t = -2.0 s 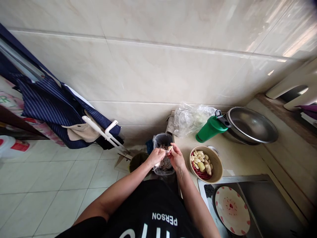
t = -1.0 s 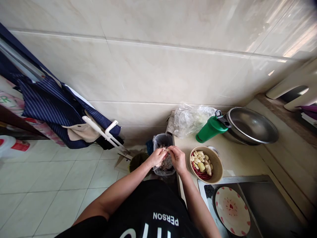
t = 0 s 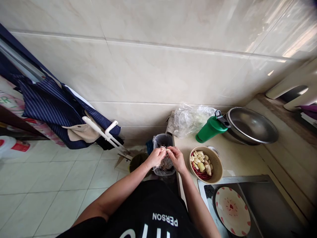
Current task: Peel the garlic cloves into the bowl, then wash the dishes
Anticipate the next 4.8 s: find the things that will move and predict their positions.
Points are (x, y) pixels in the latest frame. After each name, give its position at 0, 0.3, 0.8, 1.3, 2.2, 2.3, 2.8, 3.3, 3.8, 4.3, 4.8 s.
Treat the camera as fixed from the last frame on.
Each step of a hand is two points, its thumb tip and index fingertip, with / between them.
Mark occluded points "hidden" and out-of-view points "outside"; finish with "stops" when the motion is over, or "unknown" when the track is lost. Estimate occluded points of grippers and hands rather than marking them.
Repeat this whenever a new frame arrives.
small garlic clove: (166, 150) (167, 150) (169, 149) (171, 149) (167, 149) (167, 149) (169, 148) (169, 147) (169, 151) (166, 151) (172, 148)
right hand: (168, 151)/(167, 149) (169, 149)/(166, 150) (175, 147)/(174, 147) (174, 150)/(174, 146) (170, 151)/(166, 149) (169, 151)/(166, 149) (169, 150)/(171, 148) (173, 149)/(174, 146) (170, 152)/(169, 150) (168, 152)/(166, 152) (176, 149)/(175, 147)

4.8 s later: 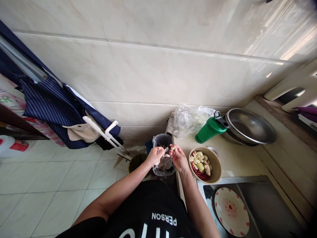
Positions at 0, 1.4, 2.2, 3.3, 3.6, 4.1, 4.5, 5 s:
small garlic clove: (172, 148) (166, 150) (168, 151) (166, 153) (166, 154) (165, 151) (171, 147) (167, 152)
right hand: (175, 149)/(175, 147) (168, 153)/(167, 150) (169, 152)/(169, 149) (168, 155)/(167, 153) (167, 155)/(165, 154) (166, 153)/(165, 152) (172, 148)/(171, 146) (168, 152)/(166, 151)

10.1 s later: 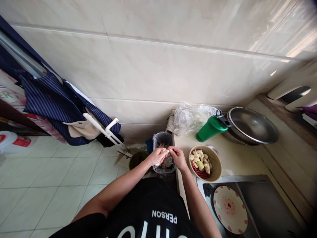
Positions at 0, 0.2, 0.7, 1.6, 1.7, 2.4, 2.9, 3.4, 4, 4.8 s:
small garlic clove: (168, 151) (168, 151) (166, 150) (171, 148) (171, 148) (168, 150) (171, 149) (203, 156) hidden hidden
right hand: (170, 149)/(168, 151) (169, 150)/(167, 151) (168, 150)/(165, 151) (172, 149)/(173, 147) (172, 149)/(173, 147) (169, 151)/(168, 148) (173, 151)/(171, 148) (202, 156)/(203, 151) (163, 155)/(161, 150) (166, 150)/(165, 153)

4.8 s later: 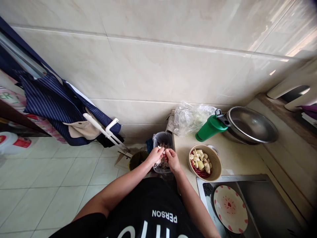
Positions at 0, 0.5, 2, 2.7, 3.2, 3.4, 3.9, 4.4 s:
partial garlic bulb with papery skin: (161, 155) (163, 152) (167, 149) (166, 150) (166, 152) (167, 153) (165, 153) (164, 152)
left hand: (165, 148)/(163, 155) (166, 152)/(165, 151) (168, 150)/(167, 156) (166, 150)/(166, 156) (165, 151)/(164, 159) (166, 154)/(164, 160) (164, 152)/(163, 158) (163, 152)/(160, 156)

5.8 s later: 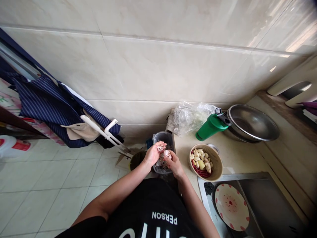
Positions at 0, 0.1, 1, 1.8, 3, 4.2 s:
partial garlic bulb with papery skin: (166, 153) (166, 153) (165, 153) (160, 151) (164, 147) (168, 147)
left hand: (159, 145)/(164, 143) (162, 147)/(166, 145) (164, 147)/(163, 156) (162, 146)/(161, 151) (163, 143)/(163, 143) (163, 149)/(163, 149)
right hand: (165, 156)/(165, 152) (166, 156)/(165, 152) (169, 148)/(166, 153) (163, 150)/(164, 152) (165, 154)/(166, 150) (167, 144)/(165, 151)

